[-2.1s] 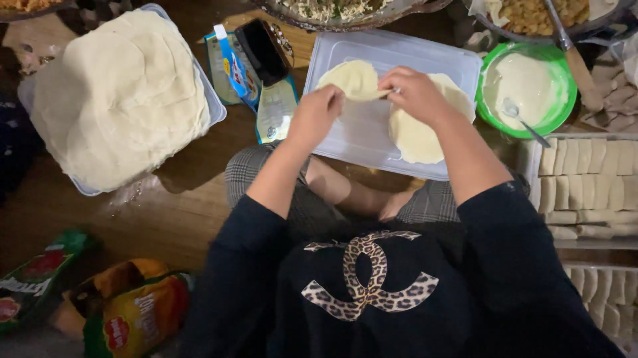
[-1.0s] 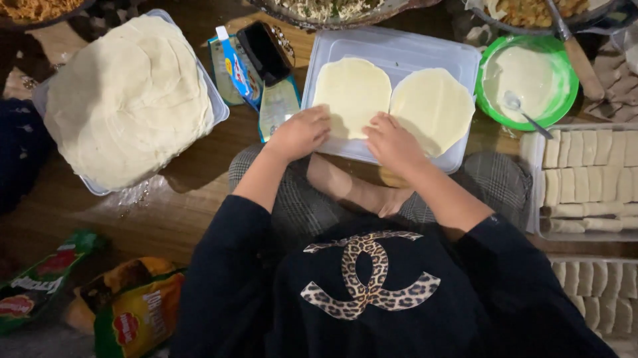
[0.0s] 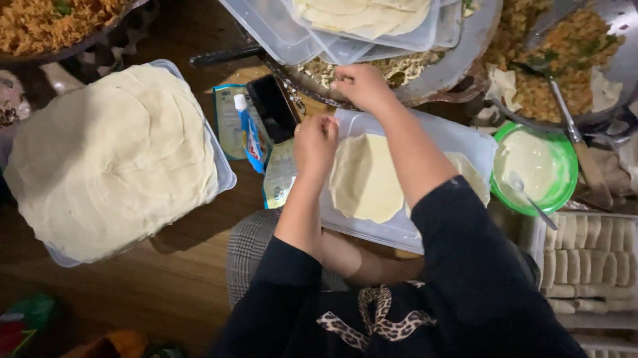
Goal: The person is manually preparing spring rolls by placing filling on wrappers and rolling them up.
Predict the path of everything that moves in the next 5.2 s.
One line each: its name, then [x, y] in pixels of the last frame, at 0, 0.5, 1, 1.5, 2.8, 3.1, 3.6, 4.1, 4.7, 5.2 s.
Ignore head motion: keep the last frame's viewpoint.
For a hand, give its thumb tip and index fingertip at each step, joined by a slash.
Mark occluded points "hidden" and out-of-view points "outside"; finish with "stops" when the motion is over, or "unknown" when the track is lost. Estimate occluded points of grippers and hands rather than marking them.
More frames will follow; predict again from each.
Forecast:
handful of shredded filling: hidden hidden hidden [361, 78] [380, 177] [384, 180] [368, 182] [366, 181] stops
left hand: [334, 124]/[333, 125] [336, 127]/[331, 128] [341, 126]/[335, 124] [342, 126]/[337, 123] [356, 161]/[360, 151] [371, 187]/[368, 178] [368, 180]/[359, 175] [363, 182]/[358, 173] [359, 179]/[361, 168] [352, 154]/[352, 139]
right hand: [332, 87]/[335, 74] [328, 86]/[329, 92] [333, 80]/[346, 81] [354, 81]/[364, 77] [379, 184]/[375, 168] [392, 186]/[394, 170] [477, 204]/[470, 190] [420, 194]/[420, 191] [376, 179]/[379, 173] [409, 54]/[424, 68]

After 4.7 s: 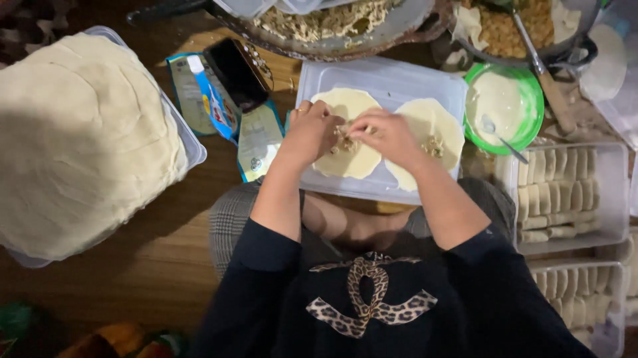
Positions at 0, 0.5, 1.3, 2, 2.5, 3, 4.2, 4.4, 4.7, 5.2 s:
metal spoon: [502, 139] [502, 139] [502, 139] [502, 139] [502, 139] [502, 139] [517, 126] [500, 136] [494, 134] [466, 167]
left hand: [337, 139]/[338, 127] [326, 113]/[324, 98] [335, 129]/[337, 131] [348, 151]/[342, 139] [344, 134]/[337, 129] [343, 154]/[341, 135] [320, 127]/[316, 118] [312, 123]/[309, 114] [305, 124]/[301, 116] [299, 129]/[297, 119]
right hand: [353, 133]/[355, 127] [373, 2]/[390, 15] unknown

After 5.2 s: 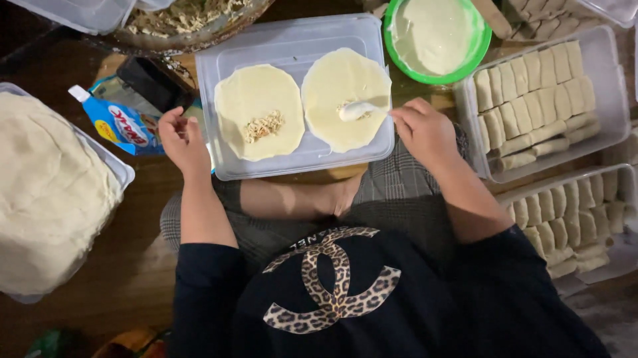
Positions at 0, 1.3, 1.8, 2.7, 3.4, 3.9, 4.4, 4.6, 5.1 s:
pale spring roll wrapper: [345, 99] [345, 99] [345, 99] [345, 99] [345, 99] [345, 99] [347, 96] [346, 94] [346, 87]
metal spoon: [371, 109] [421, 63] [345, 77] [435, 47] [444, 67] stops
left hand: [190, 120]/[181, 112] [185, 118]/[176, 111] [190, 116]/[182, 110] [216, 122]/[214, 116] [340, 117]/[339, 111] [334, 127]/[333, 114] [344, 148]/[337, 149] [341, 139]/[341, 134] [329, 109]/[326, 106]
right hand: [397, 113]/[392, 110] [432, 74]/[429, 73] [364, 91]/[361, 85] [445, 64]/[441, 59] [360, 110]/[357, 110] [360, 109]/[354, 109] [375, 138]/[375, 135] [371, 137]/[375, 131] [359, 116]/[355, 110]

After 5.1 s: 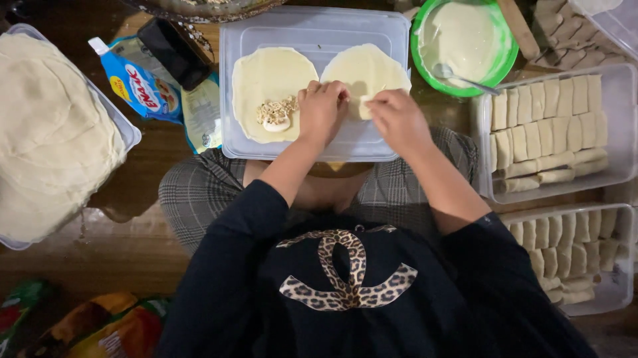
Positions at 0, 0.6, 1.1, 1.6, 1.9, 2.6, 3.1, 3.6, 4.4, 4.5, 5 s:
pale spring roll wrapper: [365, 83] [364, 84] [363, 82] [373, 81] [362, 81] [362, 80] [364, 69] [360, 61] [366, 38] [367, 36] [364, 74]
left hand: [345, 101]/[343, 97] [332, 125]/[329, 114] [341, 117]/[346, 114] [374, 138]/[379, 113] [357, 116]/[354, 95] [357, 115]/[356, 98] [350, 94]/[348, 85] [354, 71]/[351, 67] [348, 54]/[353, 33] [345, 50]/[354, 30] [326, 52]/[372, 51]
right hand: [374, 112]/[371, 106] [358, 125]/[354, 109] [398, 99]/[401, 88] [402, 97]/[407, 95] [375, 99]/[377, 96] [373, 118]/[374, 98] [377, 94]/[376, 81] [373, 83]/[370, 68] [382, 50]/[375, 25] [380, 43]/[376, 19] [363, 102]/[376, 41]

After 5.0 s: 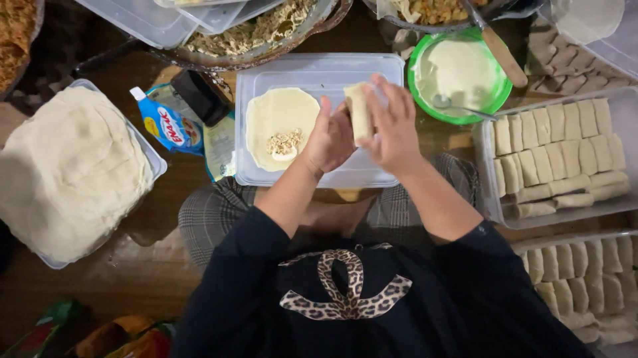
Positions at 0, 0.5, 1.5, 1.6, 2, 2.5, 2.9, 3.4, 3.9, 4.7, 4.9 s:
pale spring roll wrapper: [282, 128] [282, 128] [282, 128] [282, 128] [284, 131] [289, 119] [287, 118] [284, 120] [293, 121] stops
pale spring roll wrapper: [359, 113] [435, 148] [520, 184] hidden hidden hidden hidden hidden hidden hidden hidden
left hand: [324, 96]/[365, 93] [380, 164]/[411, 176] [247, 134]/[248, 127] [236, 132]/[234, 125] [264, 177]/[256, 171] [256, 139]/[248, 140] [257, 138]/[253, 136] [246, 157]/[242, 149] [261, 151]/[265, 146] [272, 155]/[263, 138] [284, 164]/[275, 139]
right hand: [355, 138]/[364, 87] [447, 150]/[444, 130] [524, 165]/[539, 160] [515, 149]/[526, 138] [301, 170]/[302, 166] [295, 130]/[296, 129] [268, 153]/[263, 139] [267, 154]/[259, 141] [314, 156]/[306, 136] [282, 152]/[279, 146] [286, 137]/[289, 125]

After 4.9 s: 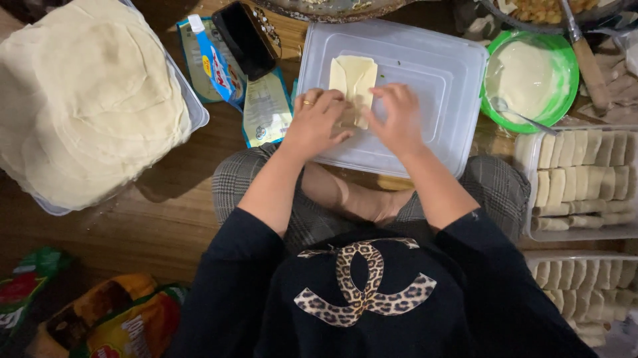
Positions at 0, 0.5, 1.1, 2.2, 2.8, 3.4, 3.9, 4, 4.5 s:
pale spring roll wrapper: [353, 92] [350, 91] [352, 85] [355, 75] [356, 67] [367, 90] [392, 138] [399, 145] [521, 170]
left hand: [350, 138]/[346, 108] [355, 139]/[357, 110] [343, 108]/[339, 92] [341, 88]/[340, 71] [338, 56]/[337, 50] [356, 84]/[382, 76] [356, 115]/[423, 126] [363, 118]/[435, 131] [509, 206]/[505, 218]
right hand: [363, 109]/[370, 95] [370, 82]/[379, 77] [362, 110]/[366, 98] [363, 86]/[364, 69] [376, 63]/[373, 54] [372, 72]/[376, 52] [393, 194]/[422, 126] [401, 207]/[436, 137] [577, 181]/[566, 161]

